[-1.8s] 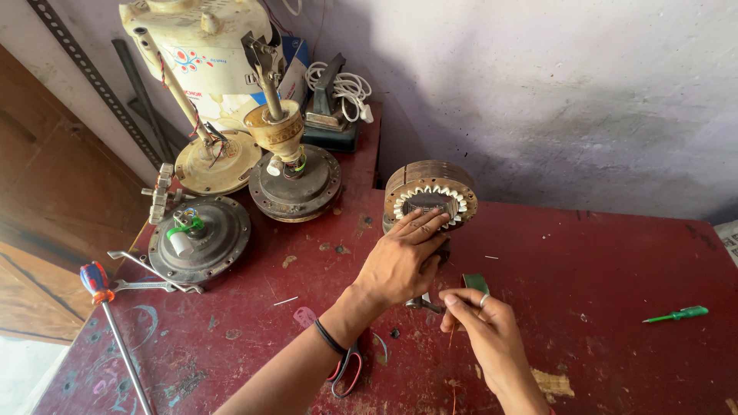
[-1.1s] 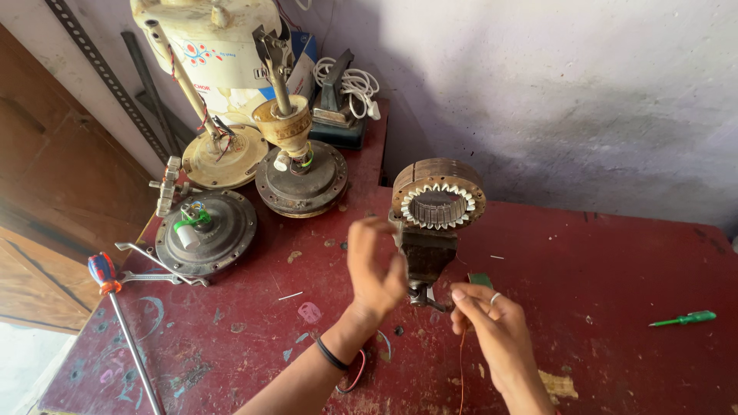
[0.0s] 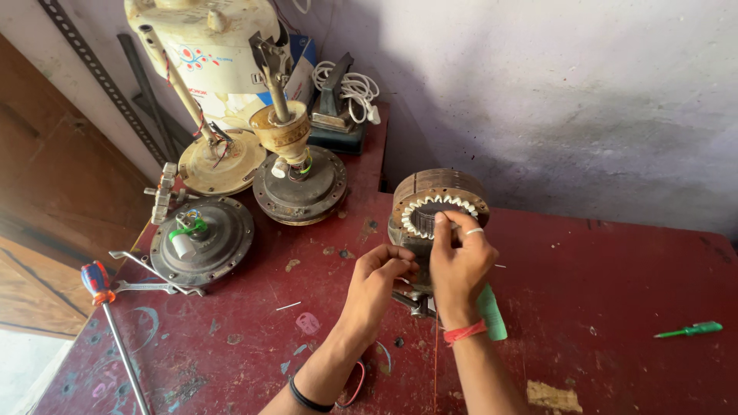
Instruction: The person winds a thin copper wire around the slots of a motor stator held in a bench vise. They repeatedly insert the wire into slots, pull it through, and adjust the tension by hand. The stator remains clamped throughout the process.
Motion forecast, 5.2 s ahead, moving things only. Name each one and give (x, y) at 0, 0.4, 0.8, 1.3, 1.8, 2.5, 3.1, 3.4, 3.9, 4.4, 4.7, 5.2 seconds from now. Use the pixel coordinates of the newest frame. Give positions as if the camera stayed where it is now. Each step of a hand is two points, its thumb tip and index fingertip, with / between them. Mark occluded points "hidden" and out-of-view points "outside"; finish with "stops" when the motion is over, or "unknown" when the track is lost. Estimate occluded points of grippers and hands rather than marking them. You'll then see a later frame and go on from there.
thin copper wire: (436, 311) (432, 289) (432, 314) (437, 305) (454, 310) (464, 302) (429, 294) (431, 310) (437, 301) (428, 299) (426, 312) (444, 306)
left hand: (403, 259)/(412, 257) (402, 256)/(422, 255) (397, 271)/(414, 261) (423, 297)/(434, 303) (375, 299)/(418, 292) (352, 254)/(363, 260) (398, 256)/(409, 272) (387, 256)/(388, 275) (390, 268)/(398, 289) (390, 263)/(390, 282) (391, 265)/(396, 280) (442, 306)/(445, 309)
right hand: (440, 219)/(442, 218) (443, 302)/(439, 299) (466, 327)/(456, 326) (477, 321)/(460, 315) (512, 315)/(498, 318) (496, 313)/(483, 313) (448, 334)/(448, 290) (448, 332)/(447, 317) (456, 308)/(457, 297) (448, 316)/(434, 302) (444, 329)/(435, 319) (460, 320)/(447, 307)

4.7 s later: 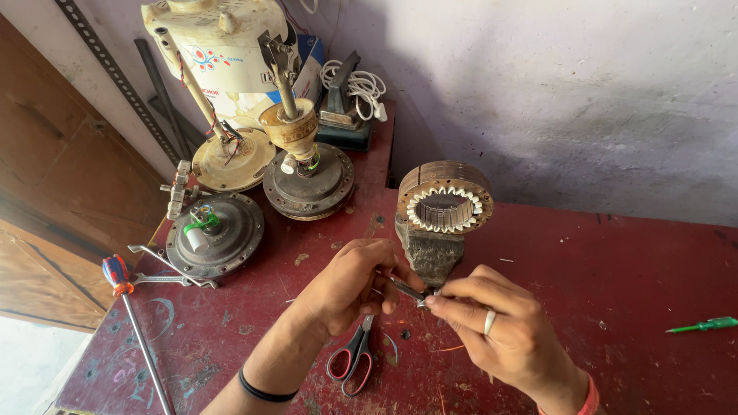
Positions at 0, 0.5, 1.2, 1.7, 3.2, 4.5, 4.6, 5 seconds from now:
thin copper wire: (421, 296) (438, 290) (441, 297) (439, 303) (444, 295) (455, 279) (451, 281) (439, 293)
left hand: (388, 252)/(392, 267) (436, 290)/(440, 294) (438, 307)/(436, 311) (439, 301)/(437, 305) (432, 296)/(433, 293) (429, 286)/(428, 283) (430, 288)/(430, 285) (427, 295)/(430, 289)
right hand: (438, 312)/(429, 301) (453, 304)/(441, 291) (454, 295)/(449, 288) (457, 304)/(456, 290) (461, 299)/(453, 295) (470, 308)/(474, 297) (451, 307)/(454, 292) (442, 303)/(448, 296)

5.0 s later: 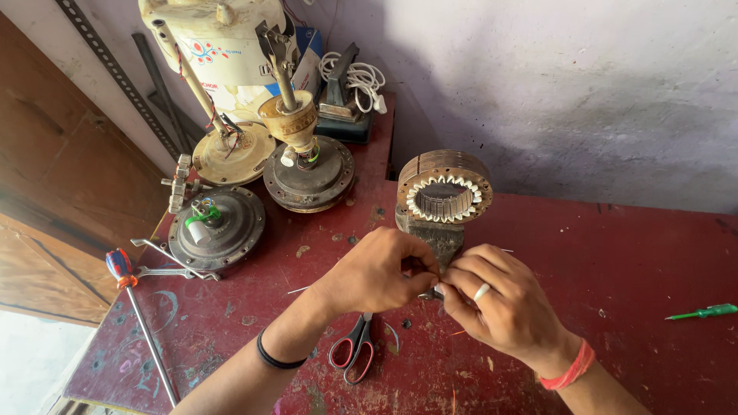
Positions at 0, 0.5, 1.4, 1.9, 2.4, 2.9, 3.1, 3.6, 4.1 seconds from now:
thin copper wire: (442, 279) (442, 273) (449, 270) (451, 277) (449, 257) (451, 249) (448, 254) (439, 271) (445, 249)
left hand: (430, 281)/(433, 276) (431, 279)/(434, 273) (436, 277)/(440, 270) (438, 268)/(437, 276) (419, 237)/(421, 251) (422, 234)/(428, 249) (435, 240)/(442, 258) (432, 268)/(440, 244) (423, 260)/(436, 244)
right hand: (445, 289)/(451, 282) (448, 286)/(448, 276) (457, 285)/(462, 277) (477, 272)/(467, 279) (473, 282)/(465, 300) (502, 293)/(531, 243) (445, 275)/(467, 226) (452, 266)/(440, 267) (455, 267)/(457, 241)

